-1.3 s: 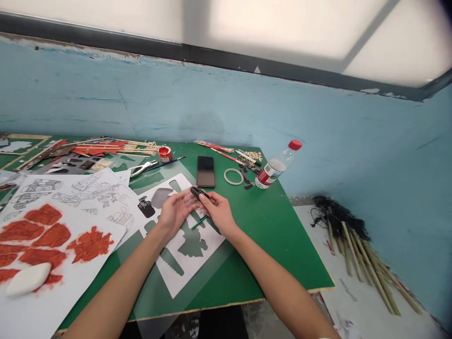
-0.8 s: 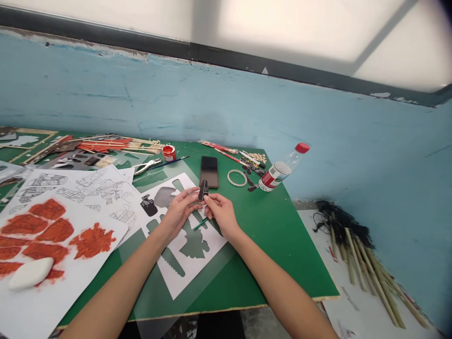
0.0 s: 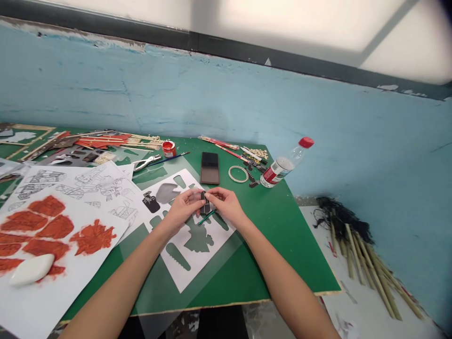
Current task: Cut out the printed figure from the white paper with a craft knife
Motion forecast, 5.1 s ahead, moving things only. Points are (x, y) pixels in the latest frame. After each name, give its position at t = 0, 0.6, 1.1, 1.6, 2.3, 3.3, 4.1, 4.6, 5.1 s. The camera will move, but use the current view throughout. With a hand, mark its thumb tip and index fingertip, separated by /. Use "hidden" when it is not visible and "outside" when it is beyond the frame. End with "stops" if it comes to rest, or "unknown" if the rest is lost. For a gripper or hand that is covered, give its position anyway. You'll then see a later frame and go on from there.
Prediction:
left hand: (203, 195)/(203, 193) (197, 186)/(207, 193) (201, 188)/(210, 194) (202, 189)/(211, 195) (205, 191)/(212, 196) stops

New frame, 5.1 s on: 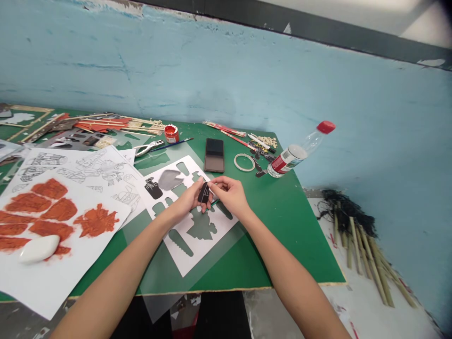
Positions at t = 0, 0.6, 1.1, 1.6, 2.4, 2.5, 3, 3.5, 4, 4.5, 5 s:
left hand: (209, 179)/(216, 186) (209, 180)/(216, 188) (209, 180)/(216, 188) (209, 180)/(216, 188) (209, 180)/(216, 188) (209, 180)/(216, 187) (208, 181)/(215, 188) (209, 182)/(215, 188) (210, 181)/(216, 189) (212, 182)/(217, 189) (217, 190)/(219, 192)

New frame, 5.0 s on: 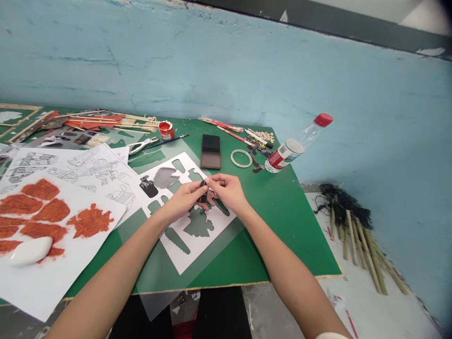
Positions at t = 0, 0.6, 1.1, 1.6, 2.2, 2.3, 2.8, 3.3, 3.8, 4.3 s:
small black paper cutout: (203, 191) (208, 181) (211, 177) (208, 177) (218, 171) (217, 172) (210, 171) (210, 180) (207, 182) (206, 177)
left hand: (213, 186)/(216, 189) (213, 185)/(216, 188) (211, 185)/(213, 189) (210, 183)/(213, 187) (211, 185)/(214, 183) (210, 184)/(213, 183) (207, 180)/(206, 184) (209, 183)/(207, 190) (210, 181)/(211, 185) (206, 176)/(210, 180)
right hand: (204, 179)/(206, 185) (212, 171)/(213, 176) (219, 166)/(218, 172) (206, 177)/(209, 186) (220, 164)/(227, 180) (218, 165)/(225, 181) (209, 173)/(210, 180) (215, 168)/(217, 178) (211, 170)/(214, 185) (214, 169)/(211, 181)

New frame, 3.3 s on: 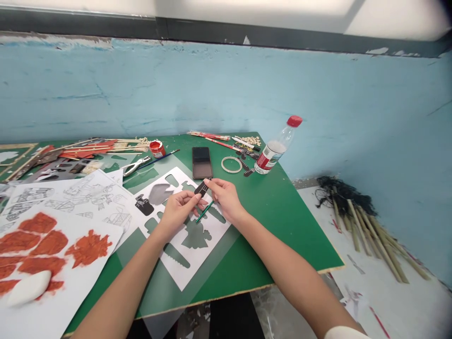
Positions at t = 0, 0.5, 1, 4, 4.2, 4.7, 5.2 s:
small black paper cutout: (201, 189) (199, 192) (197, 188) (204, 178) (206, 179) (192, 187) (190, 192)
left hand: (201, 193)/(201, 199) (202, 191)/(204, 194) (197, 186)/(202, 190) (156, 209)/(164, 199) (197, 181)/(194, 180) (186, 189)/(188, 193) (185, 191)/(187, 200)
right hand: (204, 178)/(208, 187) (200, 181)/(206, 193) (202, 179)/(202, 190) (212, 170)/(210, 173) (213, 170)/(209, 176) (192, 193)/(198, 200) (184, 201)/(197, 212)

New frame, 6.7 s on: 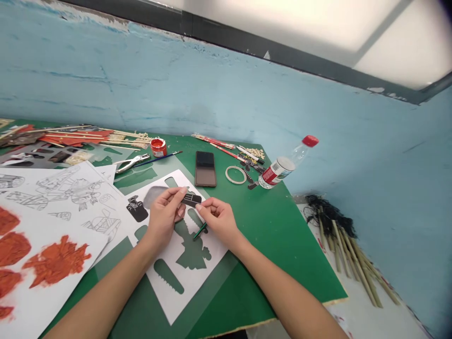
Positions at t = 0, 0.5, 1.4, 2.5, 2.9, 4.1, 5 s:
small black paper cutout: (191, 200) (195, 194) (174, 182) (176, 184) (186, 193) (198, 200) (205, 201)
green craft knife: (200, 231) (200, 231) (201, 233) (219, 190) (216, 209) (221, 205) (203, 221)
left hand: (185, 188)/(186, 193) (187, 191)/(186, 199) (173, 183)/(174, 185) (176, 182)/(179, 182) (187, 191)/(188, 191) (198, 201)/(195, 207) (198, 202)/(196, 203)
right hand: (196, 204)/(201, 211) (191, 211)/(195, 216) (200, 209)/(200, 208) (208, 198)/(210, 190) (211, 205)/(210, 199) (212, 211)/(215, 209) (213, 204)/(213, 208)

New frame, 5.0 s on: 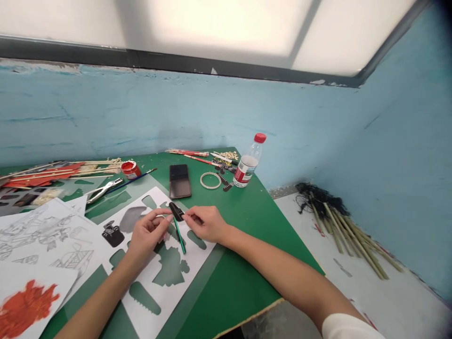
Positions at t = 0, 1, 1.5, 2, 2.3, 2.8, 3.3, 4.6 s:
small black paper cutout: (177, 212) (224, 171) (225, 171) hidden hidden hidden hidden hidden
white paper sheet with cut-out holes: (158, 260) (158, 260) (158, 260) (158, 260) (163, 254) (165, 245) (151, 242) (138, 315)
left hand: (170, 214)/(171, 216) (170, 214)/(173, 218) (165, 212)/(169, 217) (158, 209)/(160, 212) (141, 204)/(133, 199) (141, 207)/(134, 203) (122, 206)/(120, 205) (102, 283)/(96, 271)
right hand: (183, 214)/(188, 217) (222, 174)/(222, 176) (223, 173)/(222, 177) (219, 177)/(220, 176) (218, 178)/(219, 177) (217, 192)/(219, 189) (227, 257)/(228, 246) (194, 270)/(197, 251)

